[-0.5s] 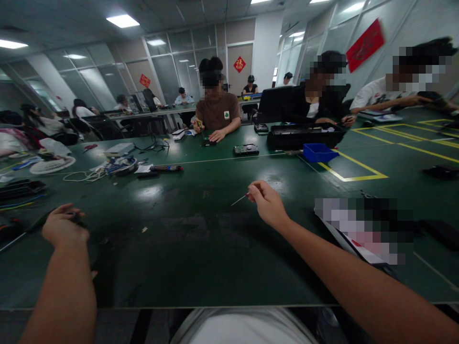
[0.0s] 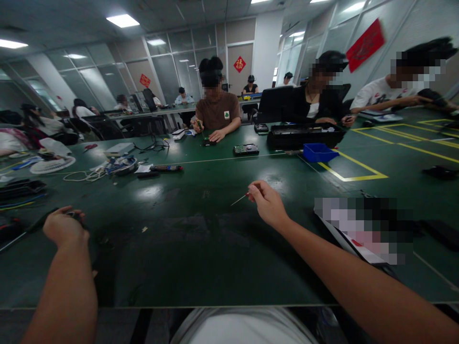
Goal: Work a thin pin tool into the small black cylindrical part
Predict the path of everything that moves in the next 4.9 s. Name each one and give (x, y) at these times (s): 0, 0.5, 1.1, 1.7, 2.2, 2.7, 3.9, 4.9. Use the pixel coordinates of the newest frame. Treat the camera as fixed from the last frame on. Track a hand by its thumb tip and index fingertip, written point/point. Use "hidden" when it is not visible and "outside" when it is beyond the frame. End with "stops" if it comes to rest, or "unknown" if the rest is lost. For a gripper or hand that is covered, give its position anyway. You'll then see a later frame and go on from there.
small black cylindrical part: hidden hidden (207, 193) (222, 203) (223, 199) stops
small round metal insert: hidden hidden hidden (224, 204) (226, 199) (228, 201) (229, 201) (233, 212)

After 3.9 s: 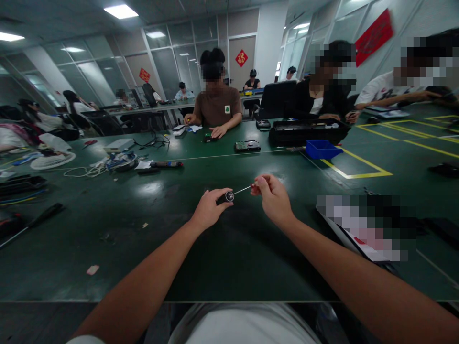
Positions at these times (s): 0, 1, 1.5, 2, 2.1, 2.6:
small black cylindrical part: (225, 198) (223, 196) (213, 191) (231, 211) (231, 212) (212, 192)
small round metal insert: (229, 197) (234, 208) (234, 208) (235, 211) (234, 211) hidden
left hand: (232, 203)/(233, 190) (229, 201)/(229, 189) (220, 188)/(219, 186) (236, 215)/(238, 207) (235, 216)/(236, 210) (221, 193)/(222, 185)

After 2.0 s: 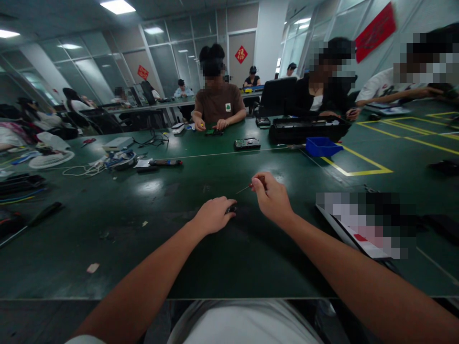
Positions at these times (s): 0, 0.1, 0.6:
small black cylindrical part: (230, 209) (230, 210) (212, 191)
left hand: (235, 214)/(238, 205) (234, 214)/(235, 208) (220, 191)/(222, 184)

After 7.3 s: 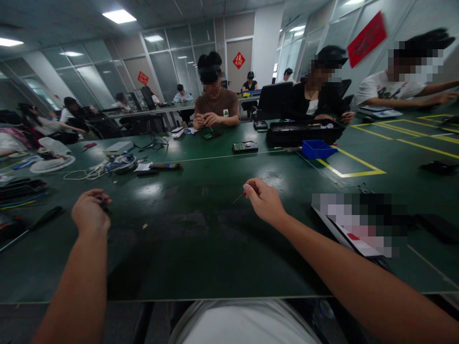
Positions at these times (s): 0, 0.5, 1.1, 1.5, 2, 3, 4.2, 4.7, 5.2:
small black cylindrical part: (142, 204) (204, 188) (219, 195) stops

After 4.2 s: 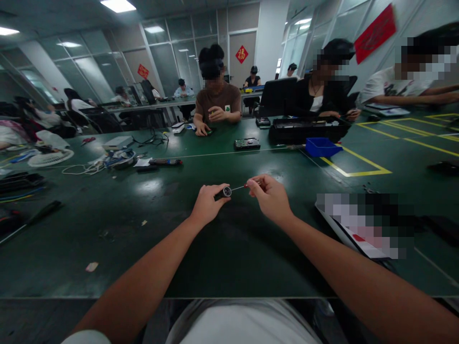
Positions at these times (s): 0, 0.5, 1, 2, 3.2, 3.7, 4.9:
right hand: (248, 181)/(248, 184) (249, 181)/(245, 185) (250, 182)/(248, 180) (260, 172)/(256, 179) (246, 183)/(249, 189) (250, 180)/(246, 185) (256, 175)/(253, 180)

